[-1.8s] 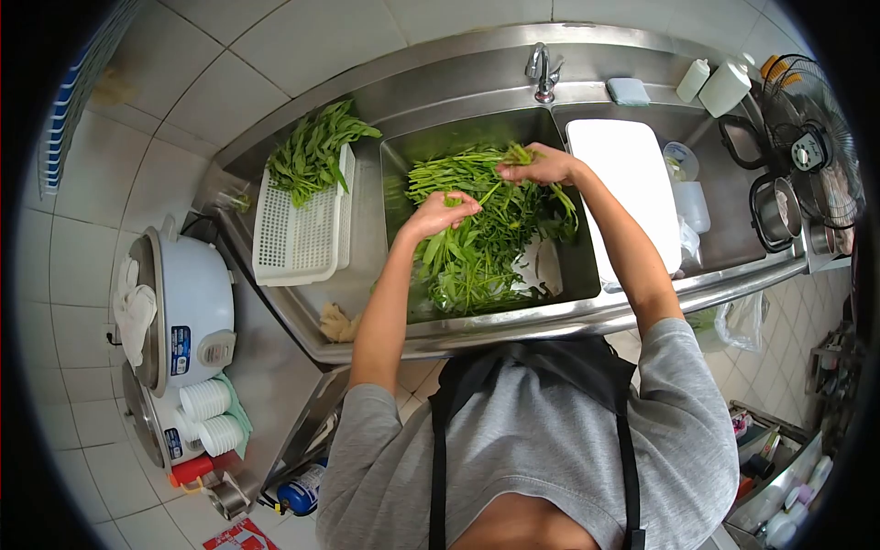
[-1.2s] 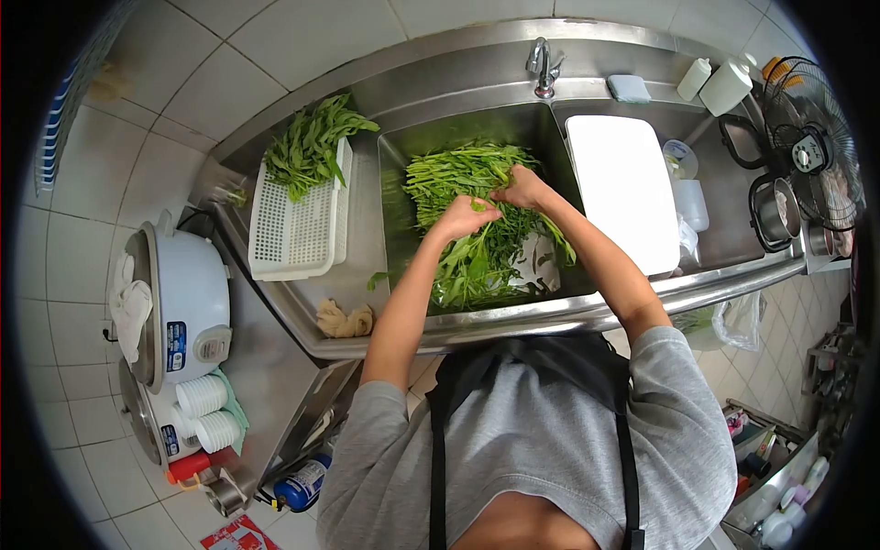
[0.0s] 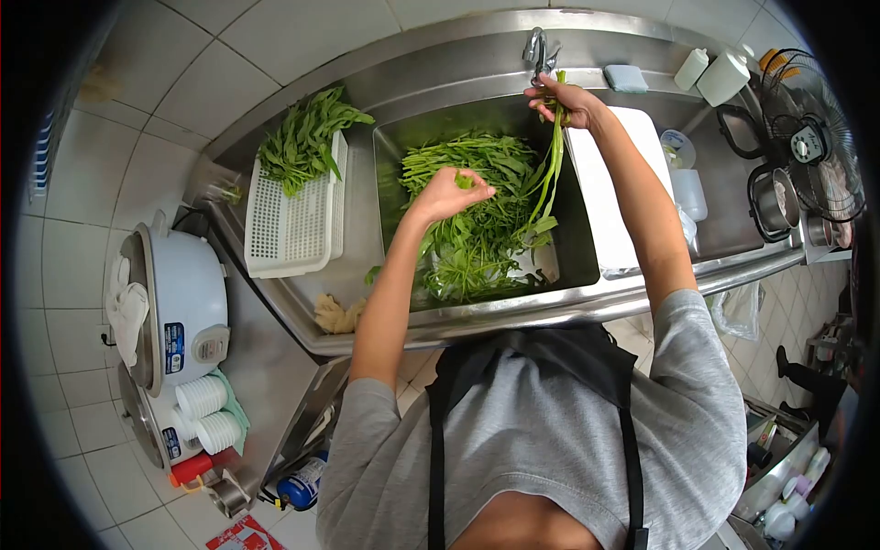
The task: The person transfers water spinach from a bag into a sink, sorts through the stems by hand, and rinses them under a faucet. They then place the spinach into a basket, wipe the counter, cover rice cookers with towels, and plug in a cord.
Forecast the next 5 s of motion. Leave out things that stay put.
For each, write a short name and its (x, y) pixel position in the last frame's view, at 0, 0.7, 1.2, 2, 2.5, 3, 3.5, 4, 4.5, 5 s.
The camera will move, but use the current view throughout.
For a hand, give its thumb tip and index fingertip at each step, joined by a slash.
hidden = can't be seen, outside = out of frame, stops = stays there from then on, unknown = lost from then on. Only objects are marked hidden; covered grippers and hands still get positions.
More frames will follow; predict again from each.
small bunch of water spinach: (457, 220) (478, 217) (446, 220) (476, 183) (545, 141) (558, 120) (528, 155) (533, 142) (516, 138) (532, 135)
few long water spinach stalks: (554, 151) (531, 146) (520, 119) (549, 101) hidden hidden hidden hidden hidden hidden
left hand: (497, 190)/(478, 194) (506, 182)/(509, 188) (447, 179)/(456, 188) (480, 151)/(471, 153) (552, 118)/(548, 118) (565, 96)/(560, 94) (526, 124)/(518, 118) (527, 108)/(517, 103) (523, 99)/(488, 93) (523, 96)/(511, 94)
right hand: (539, 71)/(527, 91) (531, 81)/(529, 103) (518, 81)/(522, 94) (541, 100)/(550, 109) (570, 66)/(572, 65) (558, 68)/(562, 67) (509, 118)/(506, 115) (525, 98)/(518, 95) (501, 110)/(494, 116) (519, 114)/(512, 112)

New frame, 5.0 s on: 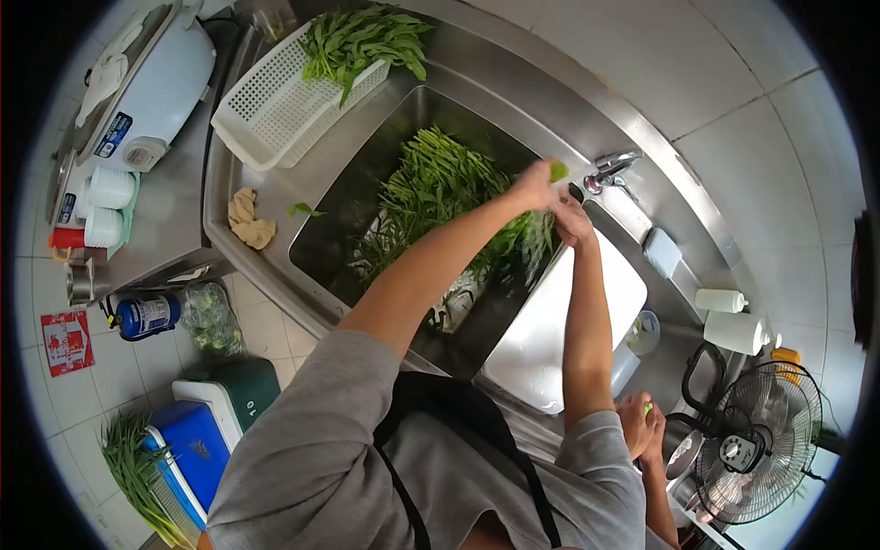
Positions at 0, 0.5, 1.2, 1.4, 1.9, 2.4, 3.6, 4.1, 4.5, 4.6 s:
small bunch of water spinach: (536, 223) (507, 186) (522, 220) (516, 217) (525, 225) (519, 225) (356, 96) (320, 81) (336, 65) (336, 65)
left hand: (565, 186)/(558, 173) (474, 189)/(487, 191) (502, 191)/(514, 194) (499, 185)/(510, 186) (513, 181)/(506, 183) (554, 211)/(558, 200) (311, 101)/(324, 102) (253, 156)/(272, 138) (276, 102)/(289, 92) (306, 94)/(315, 80)
right hand: (545, 196)/(542, 186) (516, 190)/(529, 178) (542, 171)/(548, 164) (518, 205)/(521, 184) (572, 196)/(572, 197) (562, 185)/(559, 171) (345, 120)/(346, 83) (325, 84)/(299, 45) (363, 69)/(382, 41) (380, 112)/(397, 107)

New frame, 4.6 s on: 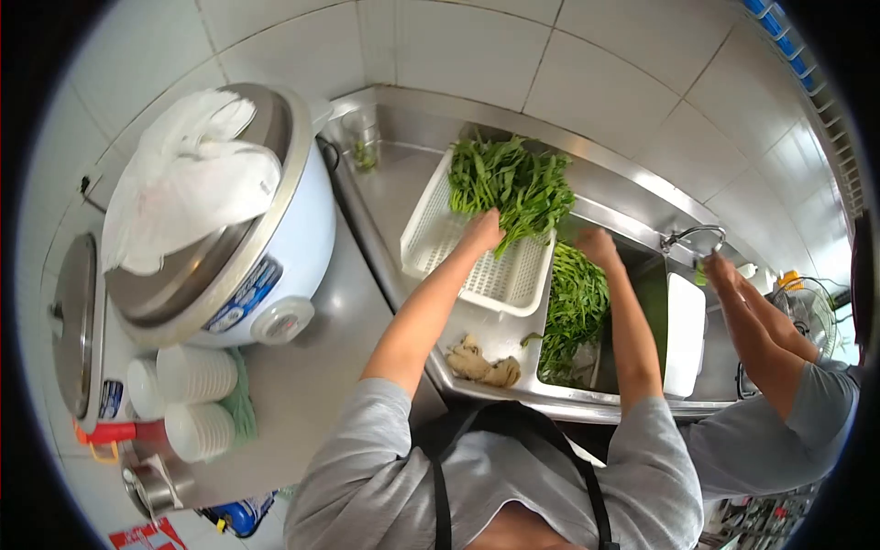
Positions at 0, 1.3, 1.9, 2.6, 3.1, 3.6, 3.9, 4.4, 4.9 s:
tan cloth: (483, 363) (483, 363) (483, 363) (483, 363) (483, 363) (469, 358) (483, 361) (314, 357) outside
left hand: (502, 232)/(497, 216) (496, 208)/(495, 205) (497, 239)/(490, 232) (552, 320)/(552, 304) (537, 385)/(532, 371) (479, 469)/(476, 455) (340, 508)/(339, 495) (314, 527)/(310, 516) outside
right hand: (576, 243)/(580, 236) (560, 194)/(567, 183) (595, 250)/(593, 248) (536, 345)/(534, 338) (572, 359)/(578, 350) (484, 371)/(478, 358) (482, 350)/(482, 344) (314, 371)/(309, 341) outside

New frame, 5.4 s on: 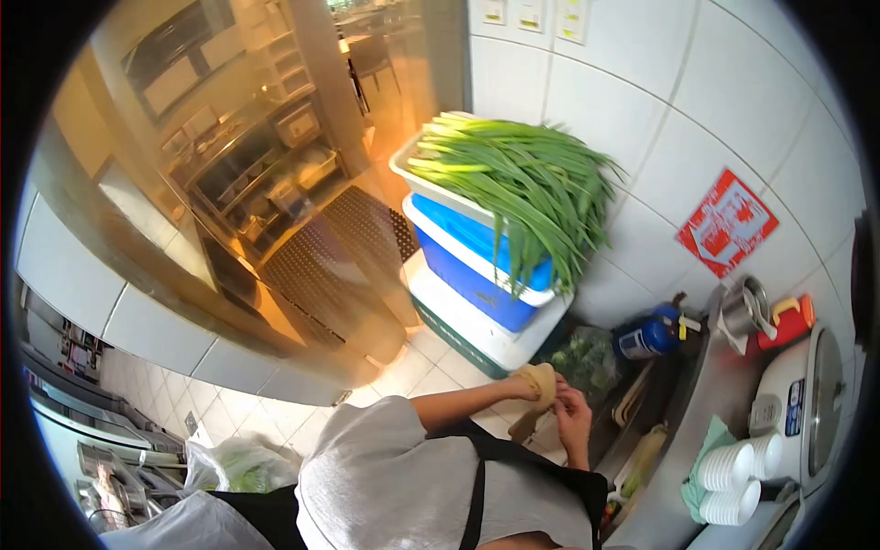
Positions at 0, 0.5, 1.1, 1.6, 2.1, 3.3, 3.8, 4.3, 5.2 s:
tan cloth: (536, 390) (543, 302) (555, 312) (623, 467) (621, 533) (650, 517) stops
left hand: (557, 404)/(564, 389) (501, 315)/(521, 308) (570, 353)/(583, 353) (625, 497)/(634, 496) (648, 549)/outside unknown
right hand: (553, 402)/(556, 396) (585, 289)/(583, 289) (529, 325)/(600, 325) (682, 496)/(689, 498) outside unknown

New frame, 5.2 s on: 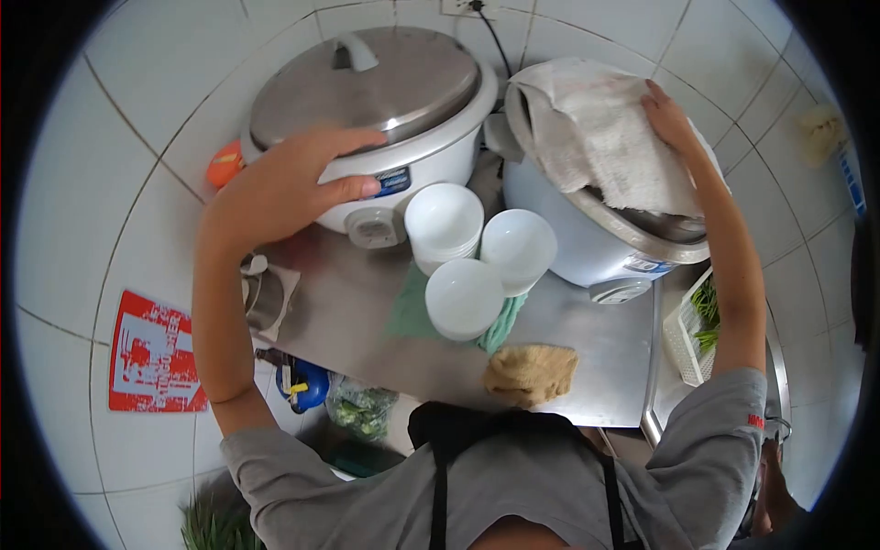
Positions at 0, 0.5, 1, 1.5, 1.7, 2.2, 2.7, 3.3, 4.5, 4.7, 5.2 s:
white towel: (608, 135) (607, 140) (635, 145) (692, 161) stops
black power cord with plug: (494, 37) (494, 37) (494, 37) (491, 30) (496, 31) (492, 36) (486, 25) (529, 54) hidden hidden hidden
left hand: (365, 186)/(372, 137) (367, 366)/(375, 333) (404, 328)/(403, 310) (410, 351)/(414, 340) (384, 348)/(386, 340) (372, 353)/(373, 344) (390, 351)/(393, 342) (399, 357)/(405, 347) (673, 358)/(679, 346) (800, 433)/(815, 419) unknown
right hand: (644, 95)/(649, 79) (738, 83)/(735, 58) (498, 81)/(499, 66) (483, 17)/(499, 24) (482, 18)/(496, 21) (537, 56)/(554, 48) (480, 42)/(488, 39) (559, 19)/(560, 2) outside unknown

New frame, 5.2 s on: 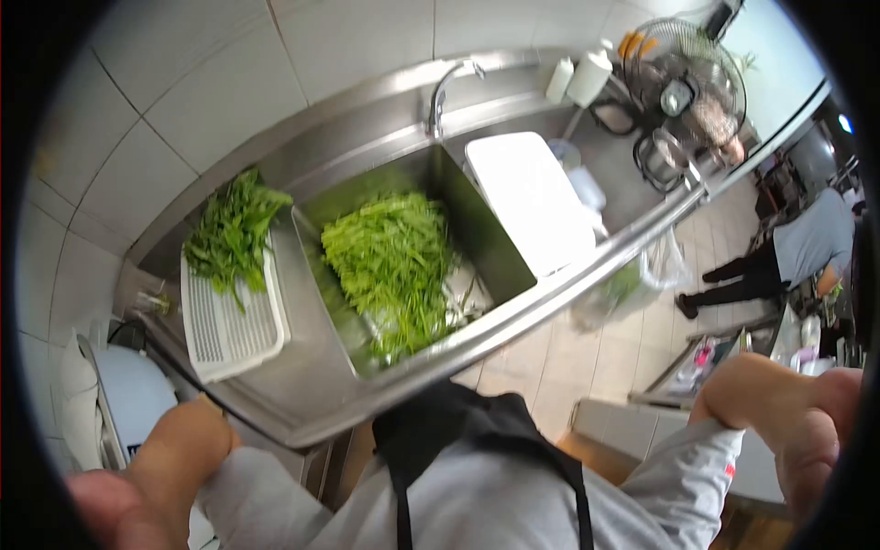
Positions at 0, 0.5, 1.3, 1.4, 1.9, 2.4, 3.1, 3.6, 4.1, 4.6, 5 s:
thick bunch of water spinach: (381, 214) (381, 214) (372, 216) (373, 218) (373, 211) (392, 148) (408, 164) (416, 163) (438, 174) (440, 172) (427, 167)
right hand: (735, 469)/(787, 481) (601, 57)/(620, 26) (362, 237)/(350, 221) (366, 238)/(352, 221) (369, 223)/(359, 204) (381, 142)/(382, 131) (383, 160)/(387, 155) (392, 155)/(398, 151) (419, 163)/(421, 163) (421, 161)/(424, 160) (408, 157)/(408, 158)

